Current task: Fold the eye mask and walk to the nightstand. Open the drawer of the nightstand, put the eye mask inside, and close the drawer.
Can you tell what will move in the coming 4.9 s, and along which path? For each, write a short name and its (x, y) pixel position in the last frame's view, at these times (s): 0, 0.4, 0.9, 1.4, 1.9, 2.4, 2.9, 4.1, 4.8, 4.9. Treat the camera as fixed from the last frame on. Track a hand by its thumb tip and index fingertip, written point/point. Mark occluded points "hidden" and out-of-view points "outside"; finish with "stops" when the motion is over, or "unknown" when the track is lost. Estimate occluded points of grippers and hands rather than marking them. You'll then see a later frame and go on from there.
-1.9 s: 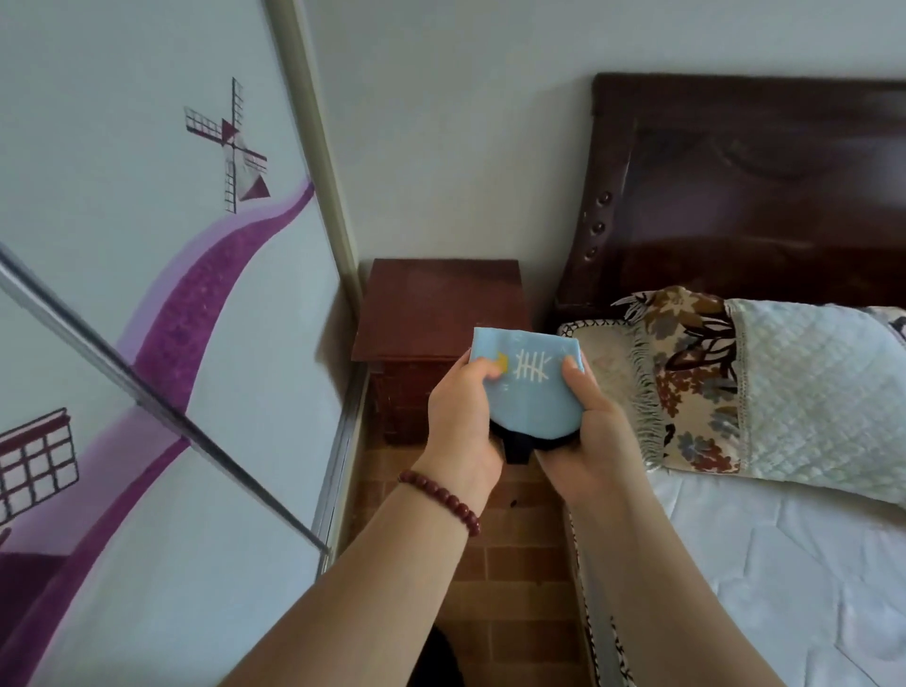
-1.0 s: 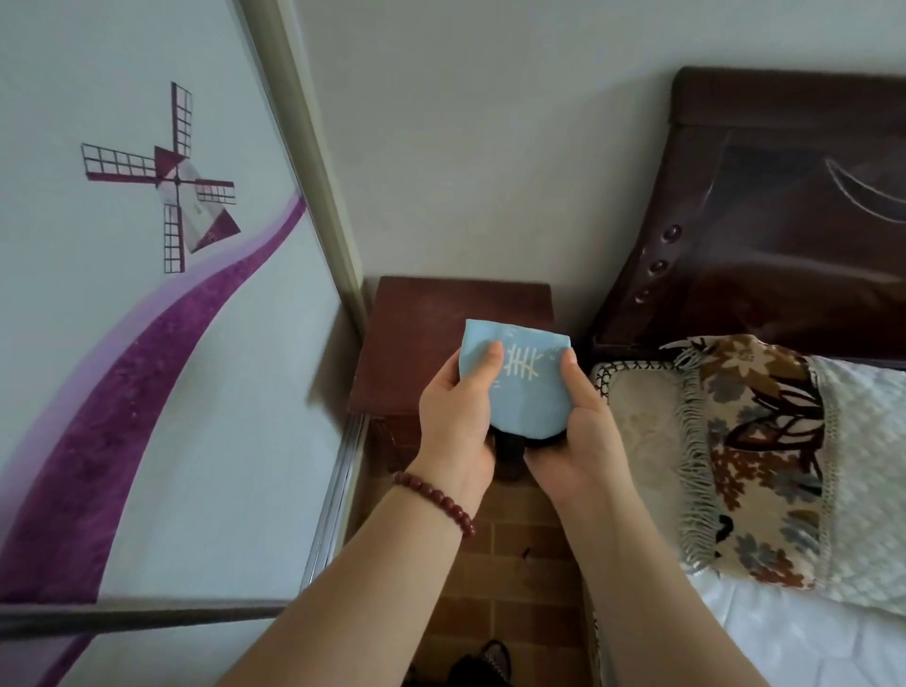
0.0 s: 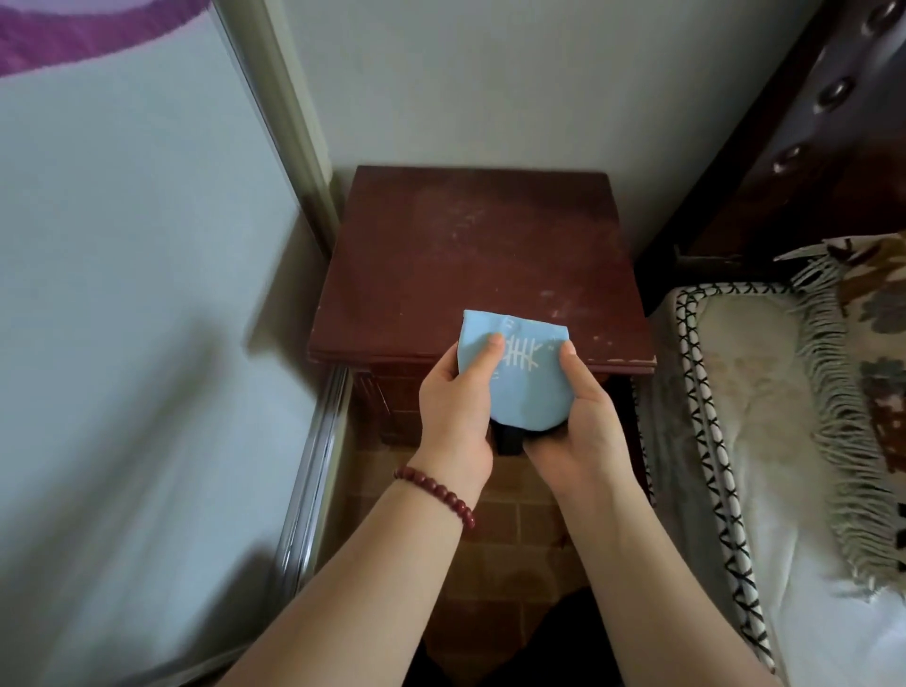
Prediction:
light blue folded eye mask: (517, 371) (495, 427) (489, 430) (483, 436) (478, 435) (470, 439) (460, 435) (455, 438) (457, 445) (459, 446)
dark red wooden drawer: hidden (472, 434) (472, 434) (472, 434) (472, 434) (472, 434) (467, 434) (470, 450) (468, 479) (466, 487)
left hand: (506, 338)/(506, 334) (487, 415)/(490, 411) (479, 425)/(476, 413) (474, 431)/(472, 419) (473, 426)/(473, 420) (463, 431)/(462, 425) (454, 428)/(454, 428) (448, 431)/(442, 429) (449, 436)/(446, 434) (451, 437)/(447, 437)
right hand: (554, 343)/(526, 349) (513, 413)/(498, 411) (507, 419)/(496, 415) (501, 426)/(490, 422) (494, 425)/(483, 422) (489, 423)/(471, 430) (479, 429)/(463, 428) (489, 448)/(485, 429) (484, 472)/(485, 464) (483, 482)/(484, 475)

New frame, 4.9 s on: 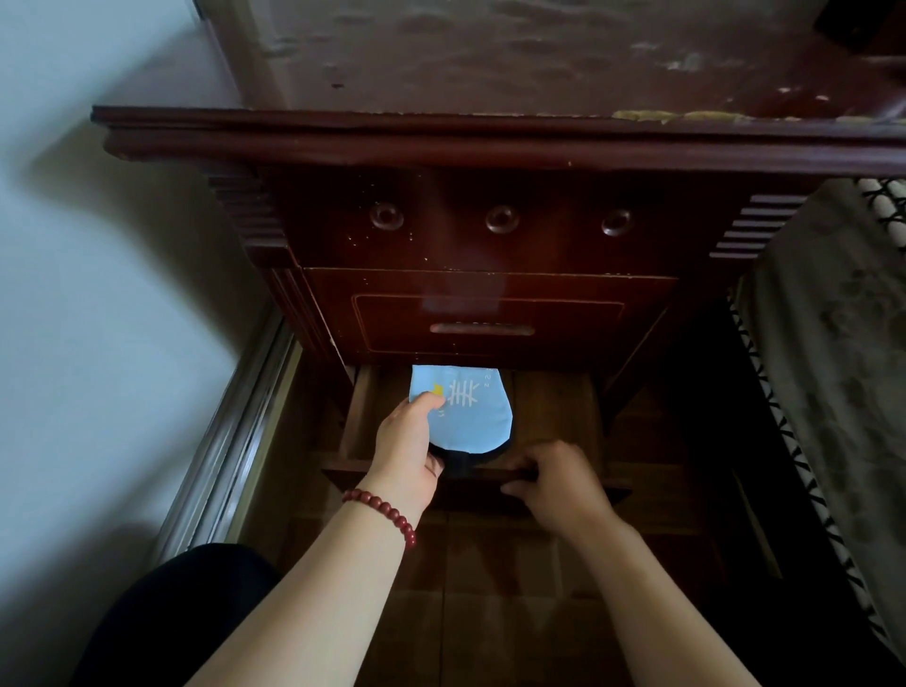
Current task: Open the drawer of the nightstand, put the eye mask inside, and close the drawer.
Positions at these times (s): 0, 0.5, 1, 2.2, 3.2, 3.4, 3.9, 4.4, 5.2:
light blue folded eye mask: (462, 411) (479, 414) (500, 412) (538, 422) (543, 425) (543, 428) (535, 430) (538, 431) (544, 423)
left hand: (447, 394)/(439, 393) (460, 409)/(454, 401) (480, 406)/(483, 392) (514, 446)/(515, 426) (525, 455)/(529, 452) (525, 458)/(532, 455) (501, 425)/(512, 415) (499, 448)/(502, 432) (489, 500)/(501, 455)
right hand: (504, 481)/(505, 470) (505, 484)/(512, 453) (533, 412)/(534, 401) (551, 452)/(554, 434) (544, 464)/(545, 463) (545, 460)/(545, 459) (551, 427)/(543, 414) (513, 438)/(530, 417) (500, 500)/(518, 423)

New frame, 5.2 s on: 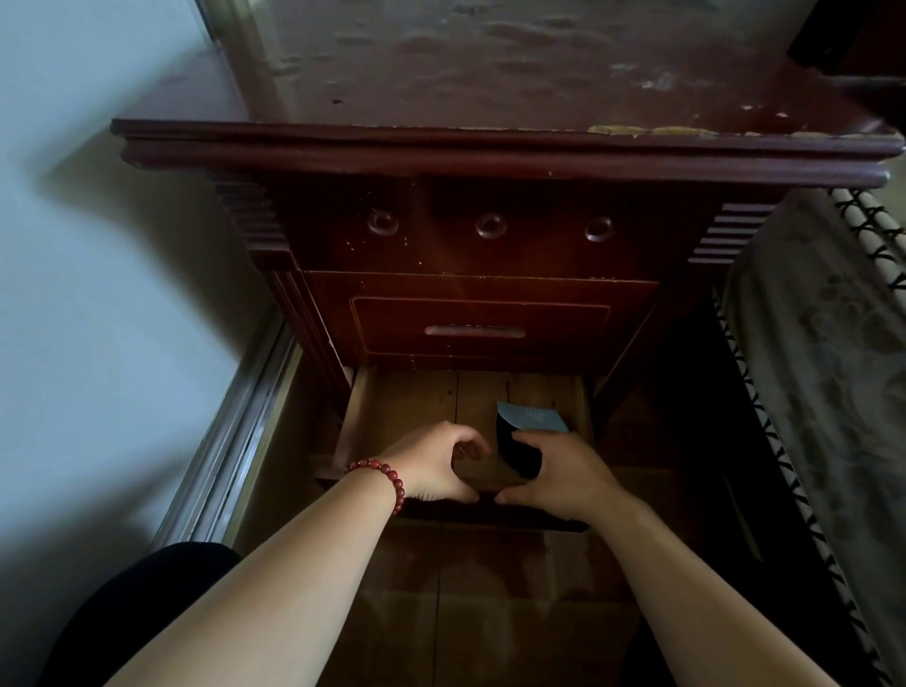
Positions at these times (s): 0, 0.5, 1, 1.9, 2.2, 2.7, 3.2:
dark red wooden drawer: (464, 501) (471, 489) (475, 472) (474, 414) (474, 411) (473, 397) (471, 397)
left hand: (482, 497)/(494, 454) (487, 483)/(496, 450) (472, 464)/(492, 448) (434, 395)/(449, 391) (444, 392)/(445, 387) (453, 407)/(452, 371) (455, 391)/(452, 358)
right hand: (493, 498)/(511, 424) (506, 481)/(509, 456) (504, 460)/(508, 450) (498, 398)/(521, 411) (505, 399)/(518, 403) (501, 409)/(519, 371) (489, 399)/(499, 389)

